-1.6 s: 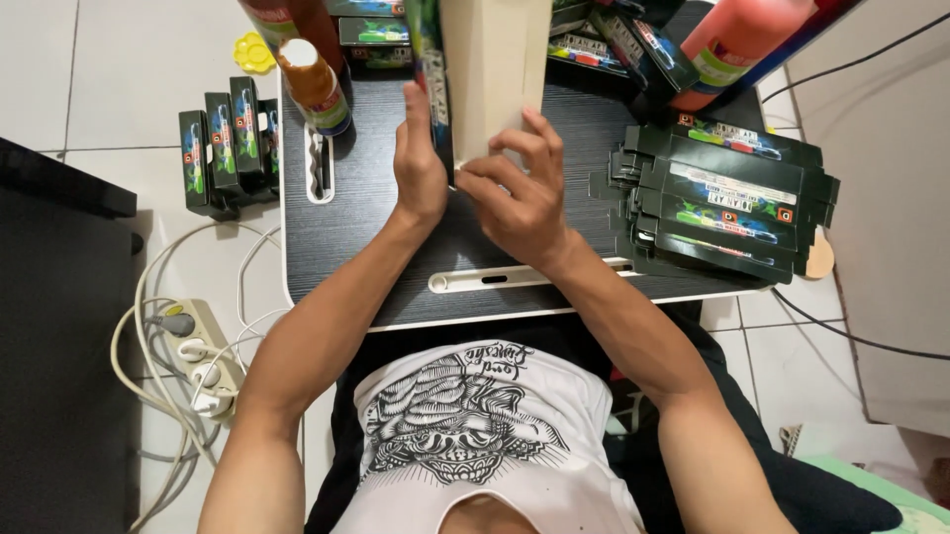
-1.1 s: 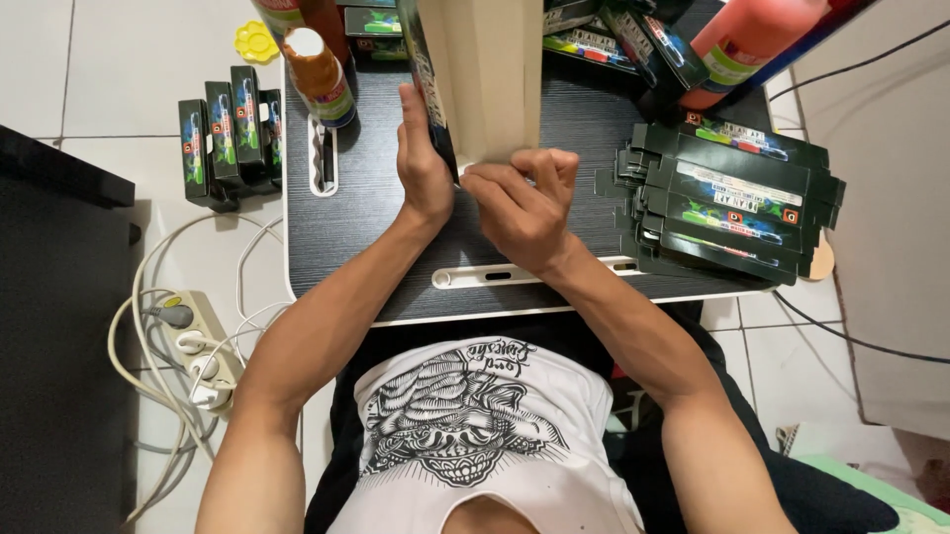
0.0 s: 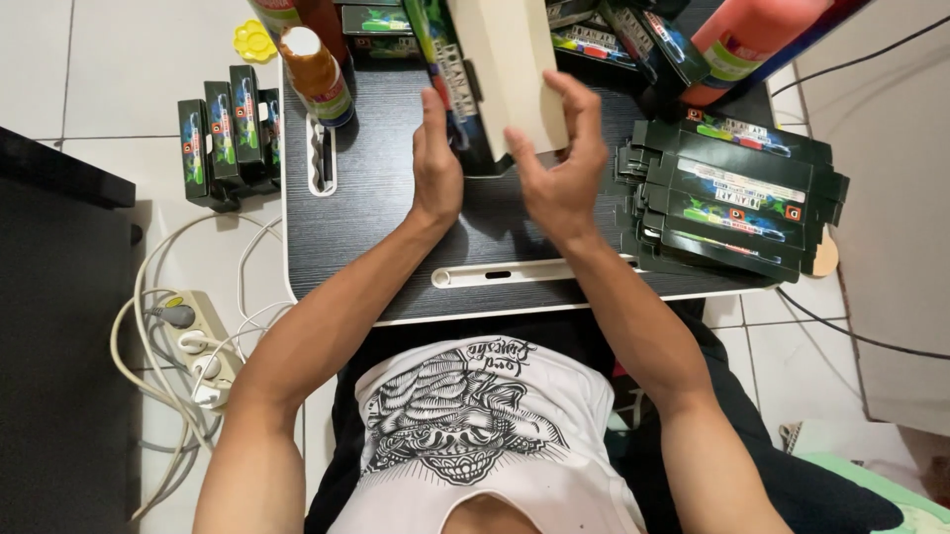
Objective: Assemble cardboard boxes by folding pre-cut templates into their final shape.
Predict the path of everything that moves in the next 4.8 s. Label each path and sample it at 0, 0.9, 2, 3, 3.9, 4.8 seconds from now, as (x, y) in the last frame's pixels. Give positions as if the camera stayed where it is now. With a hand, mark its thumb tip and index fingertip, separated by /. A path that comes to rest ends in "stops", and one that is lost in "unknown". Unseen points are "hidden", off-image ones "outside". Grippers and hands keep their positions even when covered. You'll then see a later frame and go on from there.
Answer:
dark green printed cardboard box: (487, 82) (497, 132) (501, 122) (497, 138) stops
left hand: (430, 94)/(492, 102) (417, 135)/(419, 107) (441, 106)/(418, 118) (450, 119)/(435, 105) (450, 151)/(438, 121) (458, 150)/(438, 115)
right hand: (508, 128)/(551, 79) (549, 114)/(570, 102) (575, 101)/(571, 114) (553, 118)/(557, 103) (558, 132)/(559, 119) (552, 137)/(560, 112)

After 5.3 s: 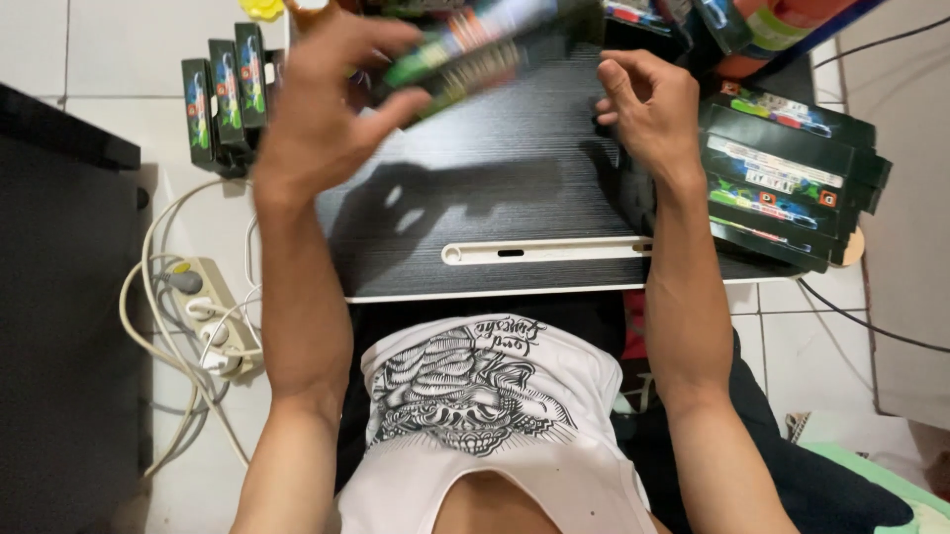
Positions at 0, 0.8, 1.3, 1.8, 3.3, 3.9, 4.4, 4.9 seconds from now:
dark green printed cardboard box: (482, 47) (280, 75) hidden hidden hidden hidden hidden hidden
dark green printed box template: (779, 174) (779, 174) (779, 174) (779, 174) (792, 158) (814, 147) (856, 66) (521, 110)
left hand: (422, 96)/(418, 37) (264, 101)/(282, 109) (136, 49)/(150, 67) (546, 128)/(530, 135) (547, 151)/(538, 147) (546, 150)/(533, 150) (550, 119)/(542, 94) (467, 71)/(460, 47)
right hand: (601, 63)/(598, 57) (559, 99)/(568, 82) (550, 110)/(561, 91) (550, 114)/(563, 93) (749, 193)/(765, 188) (833, 164)/(836, 162) outside (612, 98)/(624, 86)

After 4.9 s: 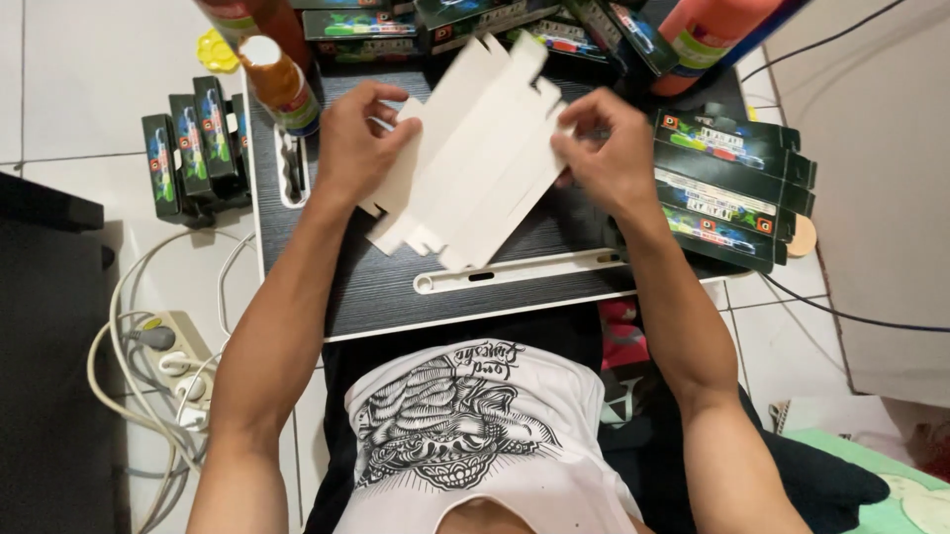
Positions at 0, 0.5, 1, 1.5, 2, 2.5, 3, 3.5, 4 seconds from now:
dark green printed box template: (472, 153) (444, 163) (443, 157) (431, 167) (429, 163) (440, 165) (447, 164) stops
left hand: (417, 121)/(407, 100) (518, 199)/(477, 181) (497, 198)/(483, 203) (490, 201)/(479, 204) (499, 187)/(469, 186) (494, 215)/(460, 168) (488, 248)/(465, 164) (505, 232)/(463, 167) (491, 239)/(469, 166)
right hand: (554, 137)/(562, 125) (532, 150)/(531, 146) (535, 161)/(526, 154) (502, 181)/(508, 176) (495, 177)/(519, 149) (502, 168)/(542, 142) (508, 140)/(545, 138) (502, 143)/(543, 134) (509, 139)/(545, 143)

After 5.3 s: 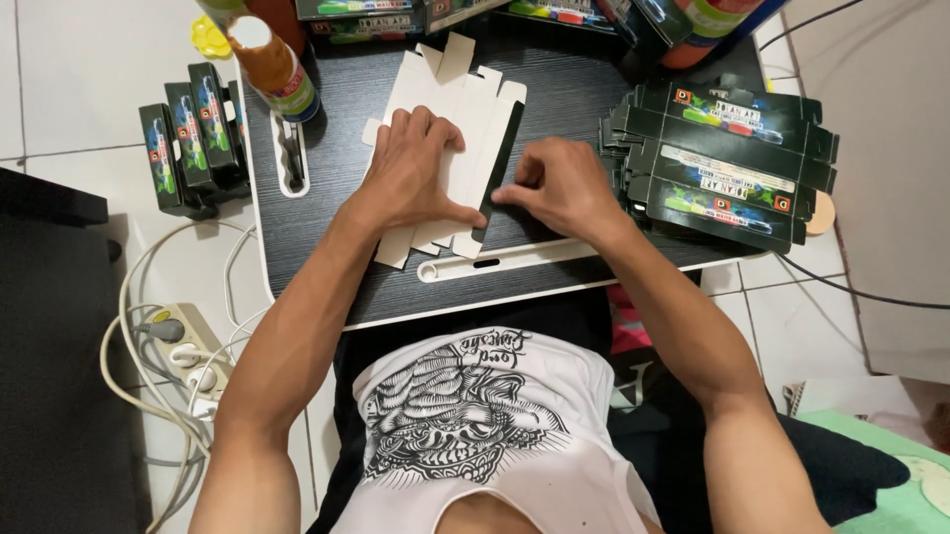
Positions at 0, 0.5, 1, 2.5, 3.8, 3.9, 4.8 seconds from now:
left hand: (482, 226)/(458, 152) (483, 232)/(460, 146) (482, 231)/(461, 148) (532, 184)/(494, 173) (498, 159)/(480, 140) (499, 165)/(480, 140) (490, 208)/(483, 118)
right hand: (493, 200)/(521, 187) (485, 155)/(532, 134) (504, 105)/(539, 114) (507, 92)/(536, 106) (484, 122)/(512, 94) (486, 118)/(513, 94) (491, 113)/(527, 108)

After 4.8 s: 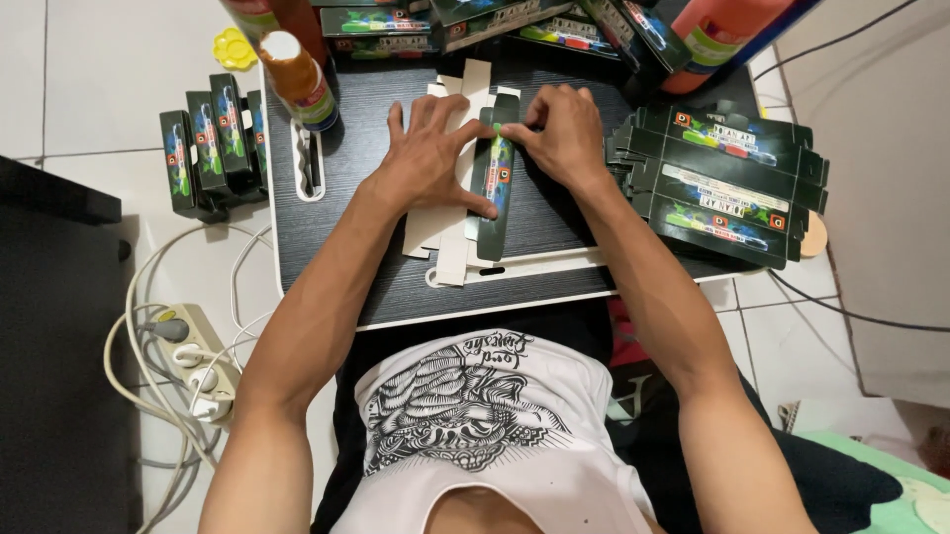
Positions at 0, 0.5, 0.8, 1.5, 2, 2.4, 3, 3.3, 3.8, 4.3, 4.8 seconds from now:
dark green printed box template: (463, 175) (462, 176) (463, 177) (464, 174) (465, 173) (465, 177) (465, 173) (464, 175) (462, 174) (463, 177) (503, 176)
left hand: (495, 219)/(492, 134) (494, 222)/(488, 137) (492, 221)/(489, 138) (488, 230)/(493, 139) (488, 230)/(494, 138) (489, 232)/(495, 135) (488, 232)/(496, 133) (487, 228)/(492, 137) (488, 230)/(489, 135) (505, 182)/(485, 108) (504, 155)/(487, 82)
right hand: (499, 130)/(533, 126) (499, 195)/(532, 196) (490, 232)/(527, 215) (500, 158)/(542, 128) (506, 101)/(552, 114) (495, 153)/(538, 120) (504, 100)/(558, 112) (499, 122)/(542, 127) (494, 196)/(537, 196) (495, 179)/(521, 176) (525, 114)/(522, 111)

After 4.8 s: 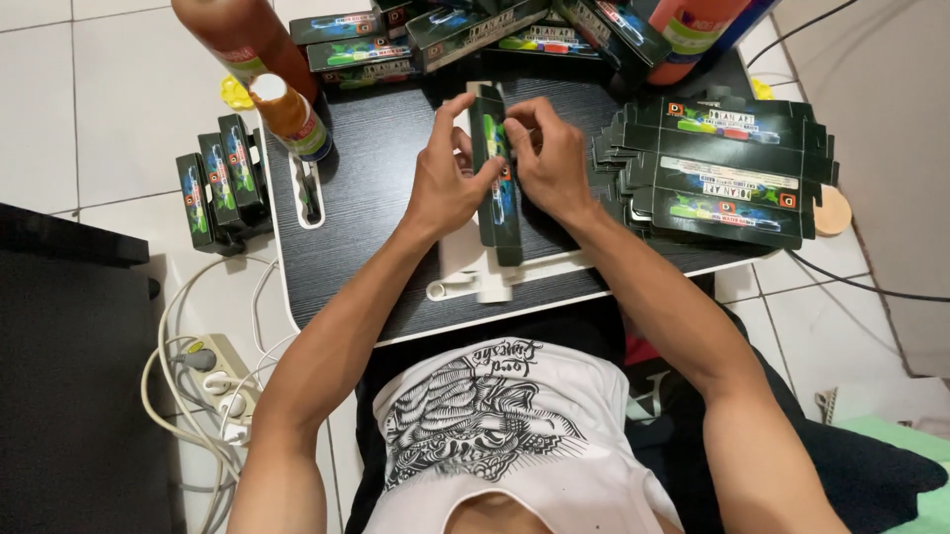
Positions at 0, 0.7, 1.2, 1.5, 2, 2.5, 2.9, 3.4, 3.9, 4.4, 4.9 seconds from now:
dark green printed box template: (494, 181) (476, 190) stops
left hand: (493, 161)/(468, 92) (479, 195)/(464, 146) (482, 206)/(468, 138) (481, 215)/(466, 140) (481, 216)/(467, 144) (483, 241)/(467, 143) stops
right hand: (509, 119)/(507, 116) (471, 168)/(480, 145) (475, 111)/(516, 117) (477, 135)/(519, 136) (489, 211)/(523, 210) (489, 248)/(523, 224) (484, 207)/(517, 172) (475, 145)/(520, 134) (480, 173)/(500, 146) (481, 189)/(508, 144) (480, 113)/(525, 123)

